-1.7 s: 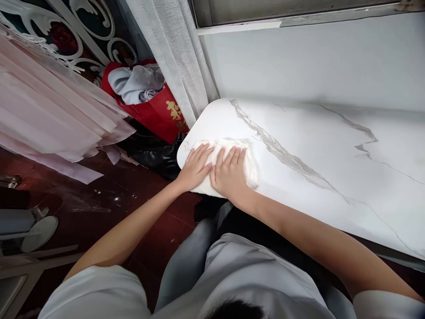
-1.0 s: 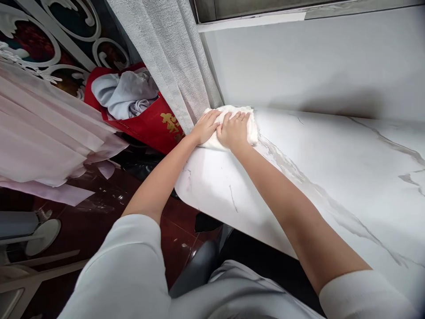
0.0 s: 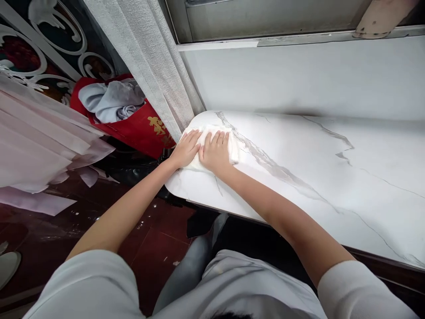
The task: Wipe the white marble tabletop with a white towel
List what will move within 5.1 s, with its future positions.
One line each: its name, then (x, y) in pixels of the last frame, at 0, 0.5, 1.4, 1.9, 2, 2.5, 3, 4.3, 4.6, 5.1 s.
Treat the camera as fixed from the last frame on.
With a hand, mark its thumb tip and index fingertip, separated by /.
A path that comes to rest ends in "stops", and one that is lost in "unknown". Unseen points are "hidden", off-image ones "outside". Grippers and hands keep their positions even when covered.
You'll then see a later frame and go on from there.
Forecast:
white towel: (211, 148) (227, 172) (238, 121) (242, 132) (245, 141) (276, 189) (281, 145) (308, 183) (329, 214) (333, 174)
left hand: (198, 144)/(203, 133) (213, 167)/(215, 153) (232, 114)/(234, 109) (232, 128)/(234, 120) (235, 137)/(236, 127) (267, 184)/(263, 166) (272, 138)/(272, 128) (304, 178)/(297, 159) (324, 210)/(318, 184) (328, 163)/(324, 147)
right hand: (201, 146)/(210, 132) (217, 171)/(225, 152) (236, 116)/(241, 108) (238, 131)/(243, 119) (240, 139)/(245, 127) (271, 188)/(277, 168) (278, 142)/(283, 129) (308, 180)/(310, 161) (327, 213)/(328, 187) (332, 166)/(336, 150)

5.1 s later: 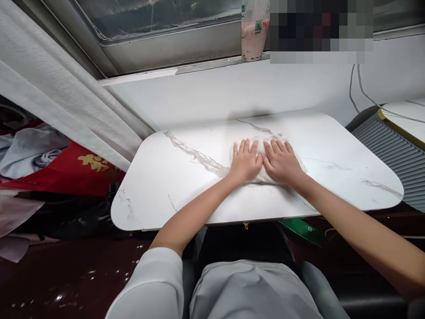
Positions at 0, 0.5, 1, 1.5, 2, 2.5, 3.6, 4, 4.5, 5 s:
white towel: (267, 162) (262, 130) (264, 130) (293, 177) (305, 189) (301, 139) (322, 154) (348, 183) (343, 176) (320, 126)
left hand: (259, 155)/(256, 142) (259, 125)/(257, 117) (262, 126)/(258, 117) (294, 171)/(284, 154) (307, 185)/(294, 164) (301, 134)/(295, 124) (322, 149)/(313, 136) (350, 181)/(335, 160) (347, 162)/(334, 145) (321, 121)/(313, 113)
right hand: (263, 156)/(265, 142) (263, 126)/(264, 117) (266, 127)/(267, 117) (296, 173)/(292, 155) (309, 185)/(305, 166) (303, 136)/(301, 123) (325, 152)/(321, 137) (352, 184)/(347, 163) (349, 163)/(343, 147) (324, 122)/(321, 112)

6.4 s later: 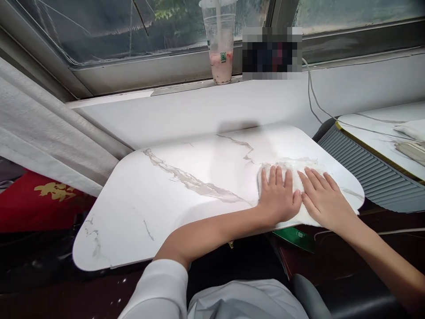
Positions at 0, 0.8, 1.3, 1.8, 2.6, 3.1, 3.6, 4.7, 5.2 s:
white towel: (299, 194) (263, 142) (259, 138) (260, 171) (242, 185) (224, 148) (224, 146) (209, 204) (190, 154)
left hand: (299, 191)/(289, 170) (260, 137)/(258, 129) (257, 134)/(256, 127) (258, 167)/(256, 154) (238, 182)/(235, 166) (219, 145)/(218, 136) (217, 143)/(216, 135) (200, 204)/(198, 186) (181, 153)/(181, 145)
right hand: (301, 191)/(299, 173) (265, 138)/(264, 129) (262, 135)/(262, 127) (262, 169)/(262, 154) (241, 183)/(242, 166) (224, 145)/(225, 136) (222, 143)/(223, 134) (204, 207)/(203, 184) (186, 154)/(188, 143)

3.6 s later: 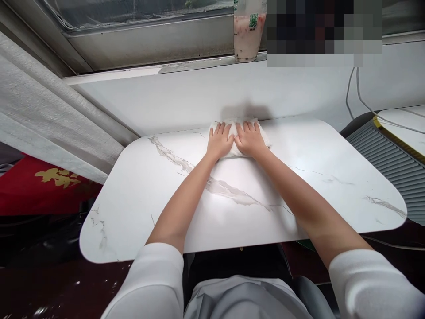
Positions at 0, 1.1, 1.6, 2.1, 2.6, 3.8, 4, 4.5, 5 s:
white towel: (238, 138) (221, 204) (200, 145) (198, 143) (193, 188) (162, 160) (159, 150) (154, 147) (144, 180)
left hand: (231, 135)/(229, 125) (212, 203)/(209, 182) (191, 144)/(191, 134) (189, 141)/(189, 131) (181, 189)/(182, 171) (150, 160)/(152, 149) (149, 147)/(153, 139) (143, 144)/(148, 136) (130, 181)/(134, 167)
right hand: (237, 136)/(237, 125) (215, 207)/(215, 181) (196, 146)/(198, 133) (193, 142)/(196, 130) (185, 192)/(188, 169) (151, 162)/(157, 147) (150, 150)/(157, 138) (145, 146)/(152, 134) (130, 185)/(137, 164)

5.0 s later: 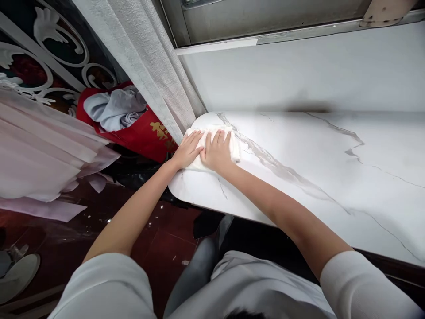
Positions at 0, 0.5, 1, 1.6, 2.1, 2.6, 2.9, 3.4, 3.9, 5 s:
white towel: (211, 148) (208, 180) (213, 141) (221, 120) (229, 133) (251, 188) (259, 188) (263, 134) (269, 122) (308, 203)
left hand: (202, 145)/(204, 134) (197, 180)/(199, 163) (204, 138)/(207, 128) (215, 114)/(217, 108) (221, 130)/(222, 121) (245, 183)/(243, 165) (250, 183)/(248, 165) (259, 130)/(259, 119) (264, 116)/(264, 107) (301, 198)/(296, 175)
right hand: (203, 148)/(210, 132) (197, 184)/(205, 162) (207, 141)/(213, 128) (217, 115)/(222, 106) (225, 133)/(228, 119) (248, 186)/(251, 165) (253, 186)/(257, 165) (262, 132)/(266, 119) (267, 118)/(270, 107) (303, 200)/(307, 176)

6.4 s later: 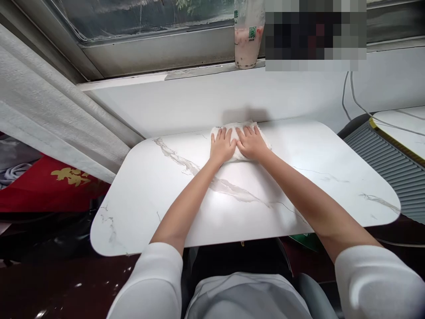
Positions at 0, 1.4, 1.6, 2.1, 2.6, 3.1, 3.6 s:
white towel: (240, 142) (263, 144) (261, 137) (265, 138) (297, 187) (304, 193) (297, 137)
left hand: (233, 139)/(231, 129) (260, 140)/(257, 130) (259, 131)/(256, 123) (264, 135)/(261, 125) (300, 187)/(289, 166) (308, 192)/(298, 169) (297, 134)/(291, 124)
right hand: (237, 140)/(237, 129) (262, 141)/(262, 129) (262, 132)/(261, 122) (267, 135)/(266, 125) (300, 187)/(295, 166) (309, 191)/(304, 169) (298, 134)/(297, 123)

